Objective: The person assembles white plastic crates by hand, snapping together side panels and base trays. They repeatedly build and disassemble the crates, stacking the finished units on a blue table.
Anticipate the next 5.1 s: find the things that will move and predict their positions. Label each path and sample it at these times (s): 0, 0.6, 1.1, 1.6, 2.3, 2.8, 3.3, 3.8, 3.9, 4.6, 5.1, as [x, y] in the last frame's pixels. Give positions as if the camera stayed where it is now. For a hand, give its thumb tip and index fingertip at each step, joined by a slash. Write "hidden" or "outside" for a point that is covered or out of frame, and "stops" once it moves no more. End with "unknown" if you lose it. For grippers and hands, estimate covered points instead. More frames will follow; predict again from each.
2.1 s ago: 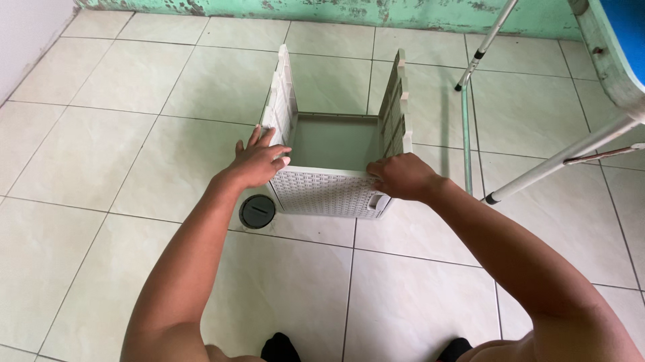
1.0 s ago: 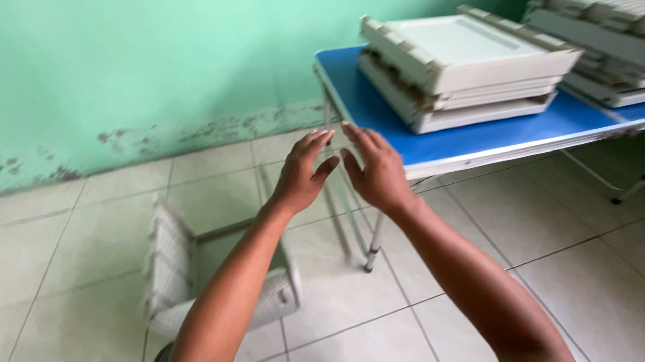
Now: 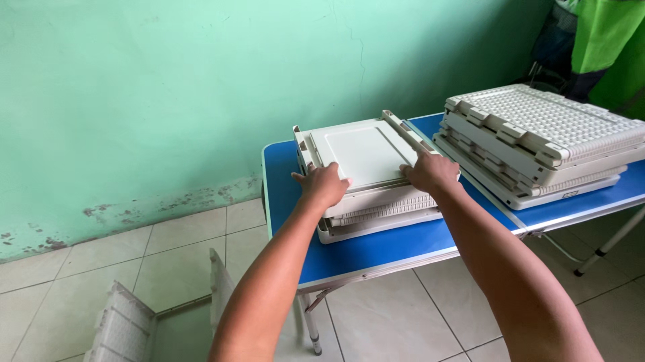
flat white plastic crate panel: [361, 153] [344, 113] [169, 136] outside outside hidden outside outside outside outside outside
left hand: [347, 181]/[334, 169] [290, 146]/[293, 141] [169, 198]/[156, 166] outside outside unknown
right hand: [401, 169]/[420, 154] [393, 115]/[407, 99] [192, 158]/[211, 145] outside outside unknown

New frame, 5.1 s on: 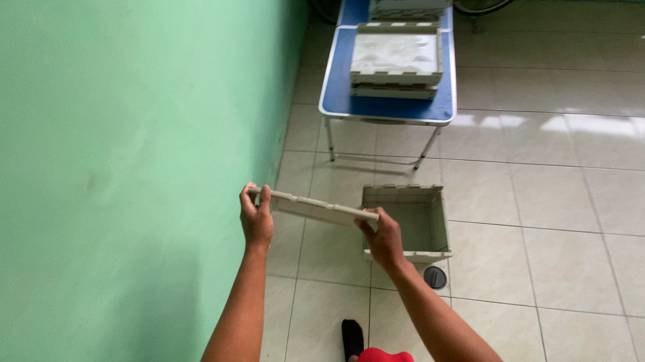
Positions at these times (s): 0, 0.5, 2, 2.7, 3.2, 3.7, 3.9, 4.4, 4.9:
flat white plastic crate panel: [314, 209] [335, 175] [363, 213] [364, 210] [364, 211] [364, 209] stops
left hand: [266, 184]/[256, 180] [321, 134]/[315, 120] [369, 176]/[373, 166] [369, 178]/[371, 167] [370, 181]/[372, 171] stops
right hand: [358, 216]/[364, 210] [358, 216]/[358, 211] [362, 236]/[370, 226] [362, 234]/[370, 226] [368, 235]/[376, 223] [369, 235]/[374, 217] [370, 236]/[375, 218] [369, 235]/[375, 217] [371, 233]/[378, 213]

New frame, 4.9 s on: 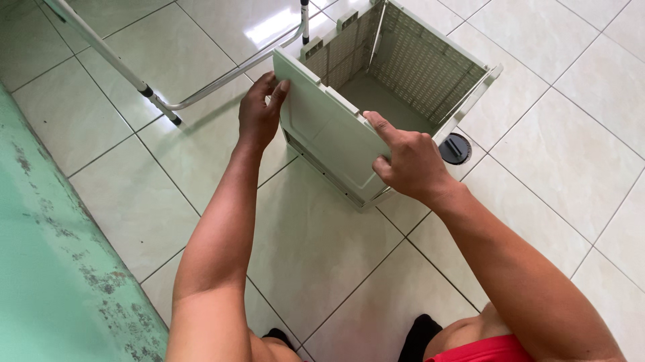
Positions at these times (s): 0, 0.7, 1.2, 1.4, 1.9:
flat white plastic crate panel: [329, 126] [326, 135] [324, 146] stops
left hand: [288, 82]/[283, 70] [291, 83]/[278, 63] [297, 90]/[277, 73] [299, 95]/[281, 79] [301, 101]/[284, 87]
right hand: [387, 158]/[369, 111] [377, 165]/[360, 122] [371, 172]/[354, 134] [372, 170]/[354, 138] [370, 177]/[352, 138]

